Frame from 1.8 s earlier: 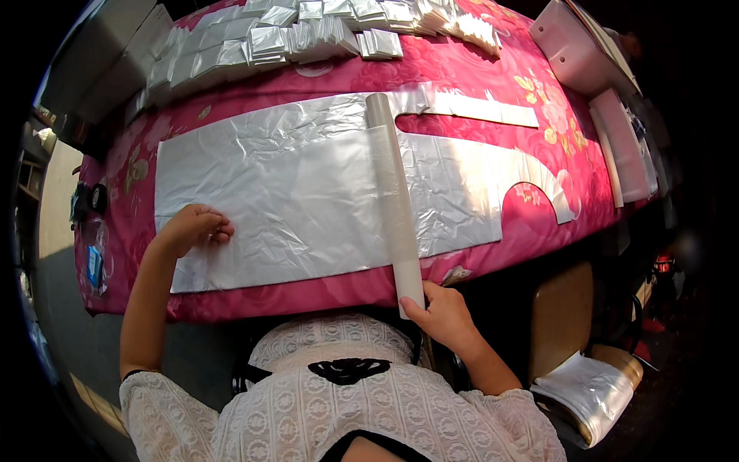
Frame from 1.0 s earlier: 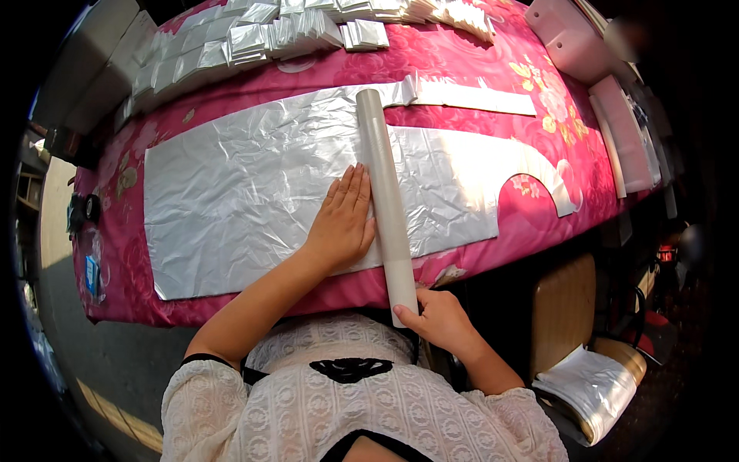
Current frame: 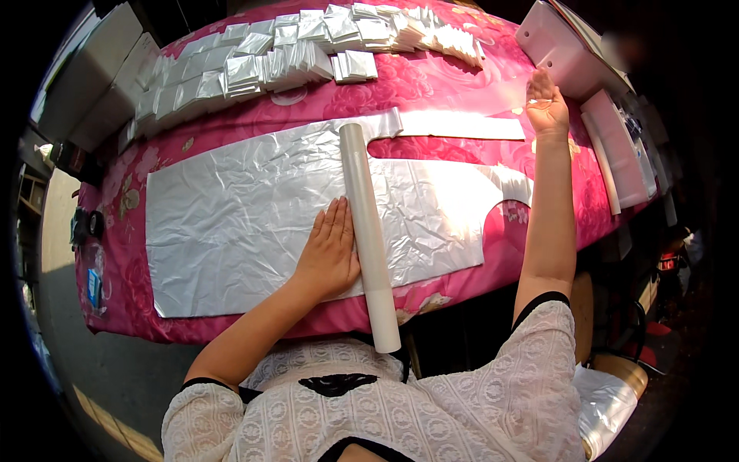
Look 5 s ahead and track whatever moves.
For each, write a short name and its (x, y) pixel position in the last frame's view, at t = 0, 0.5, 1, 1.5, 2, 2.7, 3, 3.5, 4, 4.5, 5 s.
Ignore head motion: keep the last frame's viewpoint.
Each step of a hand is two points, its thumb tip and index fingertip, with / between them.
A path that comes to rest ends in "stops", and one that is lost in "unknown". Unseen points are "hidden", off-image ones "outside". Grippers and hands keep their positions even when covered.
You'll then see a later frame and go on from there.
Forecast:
white plastic pipe: (368, 237) (368, 237) (363, 235) (298, 245) (214, 263) (190, 250) (236, 236) (269, 289) (262, 302) (265, 305) (257, 334)
thin white plastic apron: (277, 214) (260, 208) (234, 232) (233, 230) (201, 234) (200, 204) (237, 193) (275, 263) (270, 275) (273, 278) (305, 234)
left hand: (353, 250)/(345, 207) (358, 246)/(348, 205) (366, 257)/(351, 205) (223, 246)/(208, 195) (189, 338)/(170, 305) (184, 361)/(219, 333) (228, 345)/(263, 316) (237, 345)/(270, 346) (229, 355)/(266, 362) (234, 368)/(268, 366) (226, 392)/(252, 387)
right hand: (557, 88)/(542, 70) (161, 231)/(154, 219) (309, 256)/(296, 226) (256, 328)/(238, 295) (203, 273)/(185, 251) (154, 214)/(165, 196) (192, 215)/(205, 186) (295, 160)/(303, 154) (287, 198)/(291, 202) (295, 180)/(304, 198) (346, 150)/(351, 156)

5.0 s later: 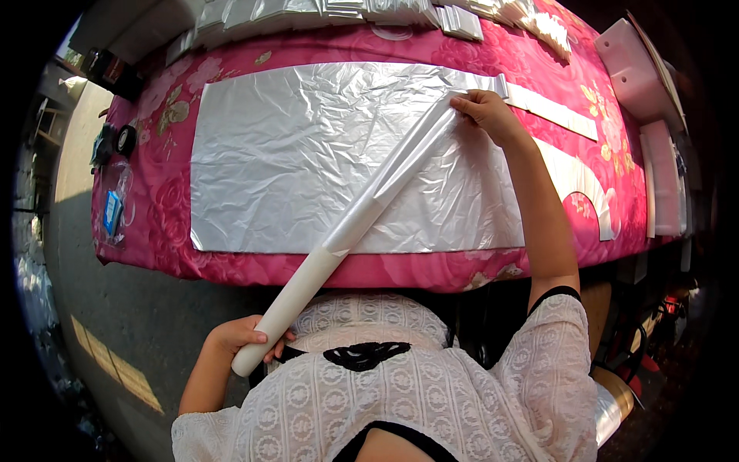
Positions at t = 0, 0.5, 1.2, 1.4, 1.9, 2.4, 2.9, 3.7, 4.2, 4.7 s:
white plastic pipe: (309, 277) (342, 244) (382, 193) (379, 192) (518, 140) (389, 175) (400, 101) stops
thin white plastic apron: (388, 176) (396, 165) (401, 149) (389, 158) (397, 167) (391, 200) (389, 198) (390, 179) (392, 157) (394, 170)
left hand: (266, 341)/(292, 336) (271, 261)/(282, 229) (379, 295)/(396, 240) (390, 300)/(400, 246) (393, 302)/(407, 242) (387, 284)/(407, 257) (373, 291)/(393, 271) (379, 207)/(365, 170) (391, 233)/(389, 183) (378, 207)/(381, 200)
right hand: (450, 101)/(450, 108) (444, 87)/(449, 97) (431, 64)/(437, 59) (396, 196)/(389, 159) (524, 161)/(529, 135) (420, 179)/(399, 156) (411, 193)/(391, 175) (409, 189)/(410, 198) (403, 195)/(412, 159) (418, 190)/(402, 170)

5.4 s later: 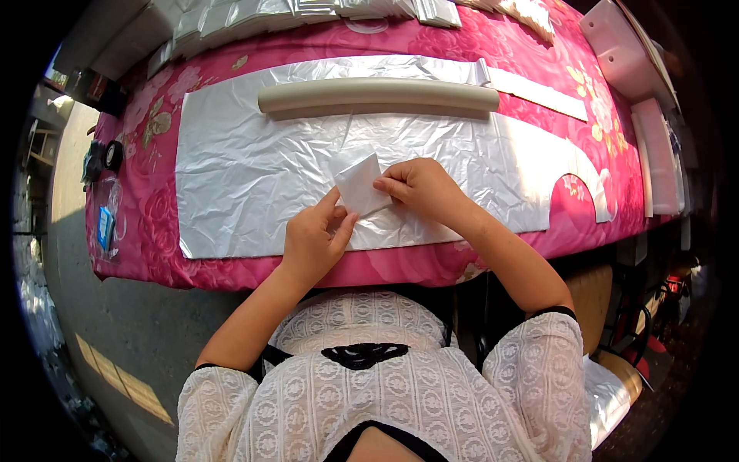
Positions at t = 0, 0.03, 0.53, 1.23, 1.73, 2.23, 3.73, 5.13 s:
white plastic pipe: (379, 95) (379, 95) (379, 95) (379, 95) (379, 95) (379, 95) (432, 175) (470, 180)
thin white plastic apron: (363, 186) (361, 184) (362, 182) (365, 193) (349, 186) (294, 290) hidden hidden
thin white plastic apron: hidden hidden hidden hidden (388, 158) (388, 158) (388, 158) (446, 160)
left hand: (352, 219)/(342, 184) (350, 214)/(337, 179) (346, 194)/(316, 150) (398, 216)/(352, 149) (316, 300)/(326, 290) (301, 296)/(298, 281) (442, 224)/(448, 163) (474, 190)/(465, 162)
right hand: (382, 187)/(388, 195) (379, 182)/(387, 192) (374, 174)/(391, 190) (380, 194)/(398, 183) (308, 206)/(312, 157) (314, 286)/(315, 272) (478, 194)/(484, 164) (506, 196)/(509, 189)

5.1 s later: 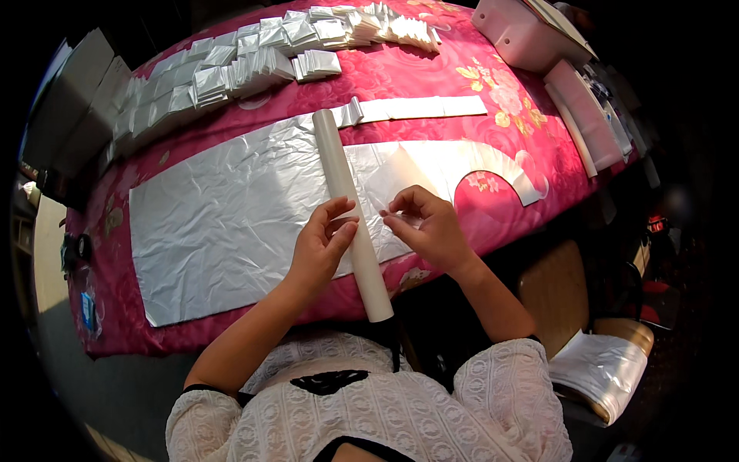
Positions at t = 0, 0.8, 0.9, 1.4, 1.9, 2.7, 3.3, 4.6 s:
white plastic pipe: (351, 214) (353, 224) (355, 228) (352, 229) stops
thin white plastic apron: (329, 202) (262, 220) (255, 221) (255, 221) (253, 218) (241, 195) (229, 223) (229, 223)
left hand: (351, 222)/(348, 198) (174, 225)/(178, 208) (250, 226)/(255, 195) (337, 230)/(325, 191) (336, 229)/(325, 191) (338, 229)/(325, 191) (344, 228)/(331, 183) (250, 285)/(235, 243)
right hand: (388, 218)/(393, 210) (368, 316)/(384, 312) (372, 320)/(386, 316) (367, 299)/(390, 301) (357, 99)/(339, 108) (152, 223)/(166, 199) (378, 135)/(369, 105) (384, 237)/(379, 195)

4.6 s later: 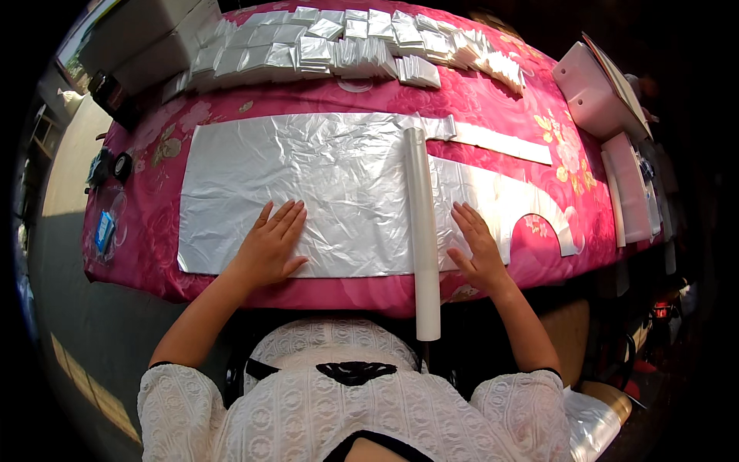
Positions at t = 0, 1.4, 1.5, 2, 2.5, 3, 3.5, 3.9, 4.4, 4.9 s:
white plastic pipe: (424, 231) (260, 232) (245, 234) (215, 248) (237, 211) (262, 225) (297, 218) (294, 278) (289, 281) (287, 282)
thin white plastic apron: (303, 194) (251, 197) (239, 196) (221, 201) (252, 165) (275, 185) (310, 178) (312, 245) (308, 252) (306, 254)
left hand: (304, 259)/(302, 213) (233, 313)/(221, 282) (228, 311)/(213, 282) (232, 317)/(220, 290) (230, 295)/(257, 272) (251, 335)/(292, 306) (277, 277)/(286, 266) (276, 327)/(280, 327) (273, 341)/(274, 334) (257, 342)/(286, 336)
right hand: (448, 249)/(454, 211) (256, 232)/(239, 202) (222, 232)/(211, 211) (209, 232)/(196, 203) (217, 176)/(235, 163) (243, 209)/(252, 185) (263, 244)/(282, 221) (370, 145)/(380, 139) (352, 175)/(354, 182) (343, 193)/(352, 200)

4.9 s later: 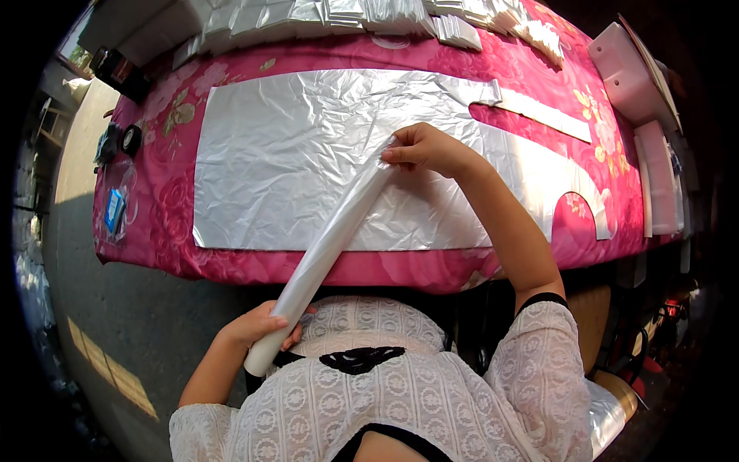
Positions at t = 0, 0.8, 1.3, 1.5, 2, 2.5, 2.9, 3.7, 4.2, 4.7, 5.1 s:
white plastic pipe: (318, 255) (354, 213) (373, 205) (373, 205) (508, 133) (381, 181) (374, 113) stops
thin white plastic apron: (338, 223) (388, 173) (391, 169) (390, 169) (388, 170) (382, 203) (382, 194) (386, 211) (388, 163) stops
left hand: (284, 323)/(314, 313) (305, 228)/(324, 197) (367, 303)/(384, 244) unknown
right hand: (382, 156)/(391, 164) (434, 100)/(441, 108) (430, 84)/(432, 90) (408, 138)/(407, 112) (519, 158)/(523, 138) (417, 183)/(401, 160) (409, 142)/(388, 120) (406, 216)/(399, 204) (398, 182)/(407, 195) (402, 195)/(393, 166) (414, 181)/(394, 165)

